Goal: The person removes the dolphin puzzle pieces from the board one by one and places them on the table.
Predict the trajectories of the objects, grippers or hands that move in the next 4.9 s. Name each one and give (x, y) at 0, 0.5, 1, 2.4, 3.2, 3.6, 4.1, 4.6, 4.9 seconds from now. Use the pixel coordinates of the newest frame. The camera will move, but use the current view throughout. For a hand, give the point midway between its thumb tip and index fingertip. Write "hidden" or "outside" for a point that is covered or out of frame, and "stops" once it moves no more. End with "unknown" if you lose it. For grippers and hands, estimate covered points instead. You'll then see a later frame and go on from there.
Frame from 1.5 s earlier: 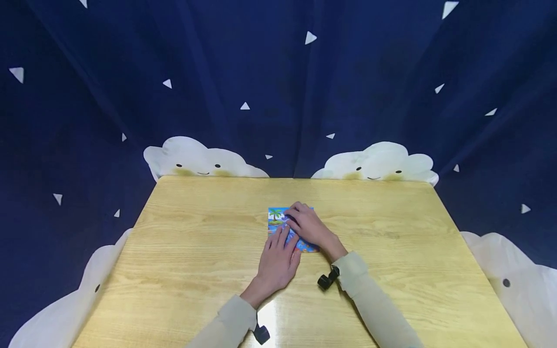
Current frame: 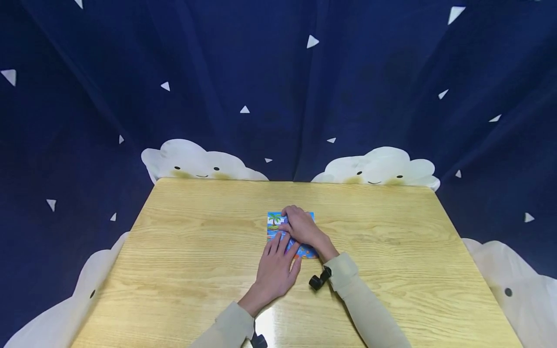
palm tree puzzle piece: (275, 219) (275, 219) (275, 219) (276, 218) (277, 219) (277, 217) (278, 217) (289, 212) (305, 209)
right hand: (282, 220) (282, 219) (283, 219) (281, 220) (283, 219) (281, 219) (282, 216) (294, 210) (311, 208)

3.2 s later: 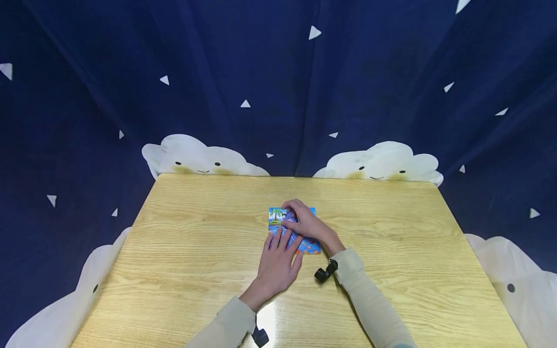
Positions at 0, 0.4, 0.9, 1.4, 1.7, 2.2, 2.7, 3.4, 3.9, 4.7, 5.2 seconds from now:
palm tree puzzle piece: (278, 215) (278, 213) (280, 213) (290, 208) (307, 205) (326, 204) stops
right hand: (284, 215) (282, 215) (283, 212) (295, 206) (312, 204) (331, 205) (333, 202) (335, 202) (336, 202) (330, 204) (305, 215)

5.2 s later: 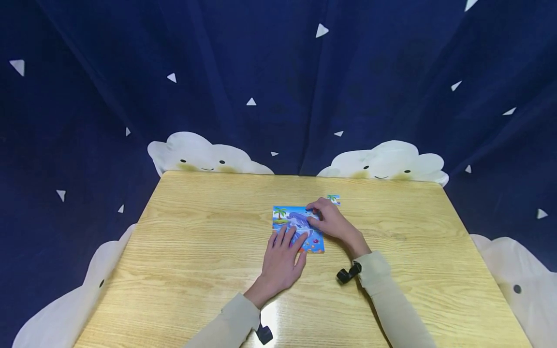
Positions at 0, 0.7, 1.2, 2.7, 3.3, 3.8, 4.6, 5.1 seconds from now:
dolphin head puzzle piece: (297, 214) (297, 214) (297, 214) (297, 214) (297, 214) (298, 215) (302, 216) (314, 213)

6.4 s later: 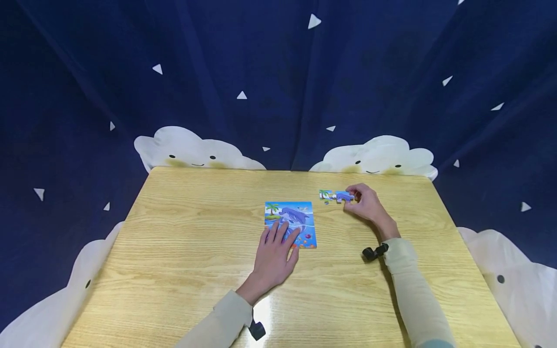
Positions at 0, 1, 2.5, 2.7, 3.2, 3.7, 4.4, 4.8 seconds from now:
right hand: (349, 198) (352, 197) (310, 212) stops

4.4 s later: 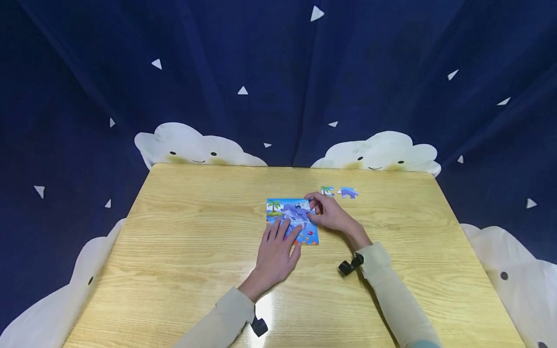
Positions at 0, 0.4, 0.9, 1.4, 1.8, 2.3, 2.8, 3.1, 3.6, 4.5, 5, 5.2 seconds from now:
dolphin back and sky puzzle piece: (305, 206) (306, 206) (307, 207) (308, 208) (324, 205) (349, 196) (364, 194) stops
right hand: (308, 208) (309, 206) (313, 207) (315, 209) (331, 206) (355, 197) (370, 195) (373, 196) (373, 195) (344, 203) (291, 216) (287, 218)

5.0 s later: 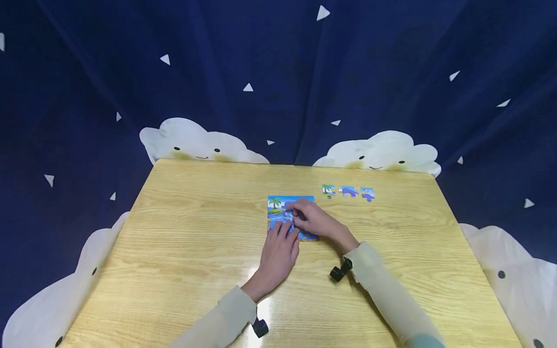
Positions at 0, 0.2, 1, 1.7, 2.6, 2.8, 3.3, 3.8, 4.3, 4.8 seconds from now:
blue water puzzle piece: (276, 217) (276, 217) (276, 217) (276, 217) (276, 218) (276, 218) (277, 217) (277, 218) (280, 218) (297, 215)
right hand: (292, 212) (288, 215) (286, 216) (286, 215) (282, 217) (282, 218) (284, 217) (283, 219) (286, 218) (303, 215)

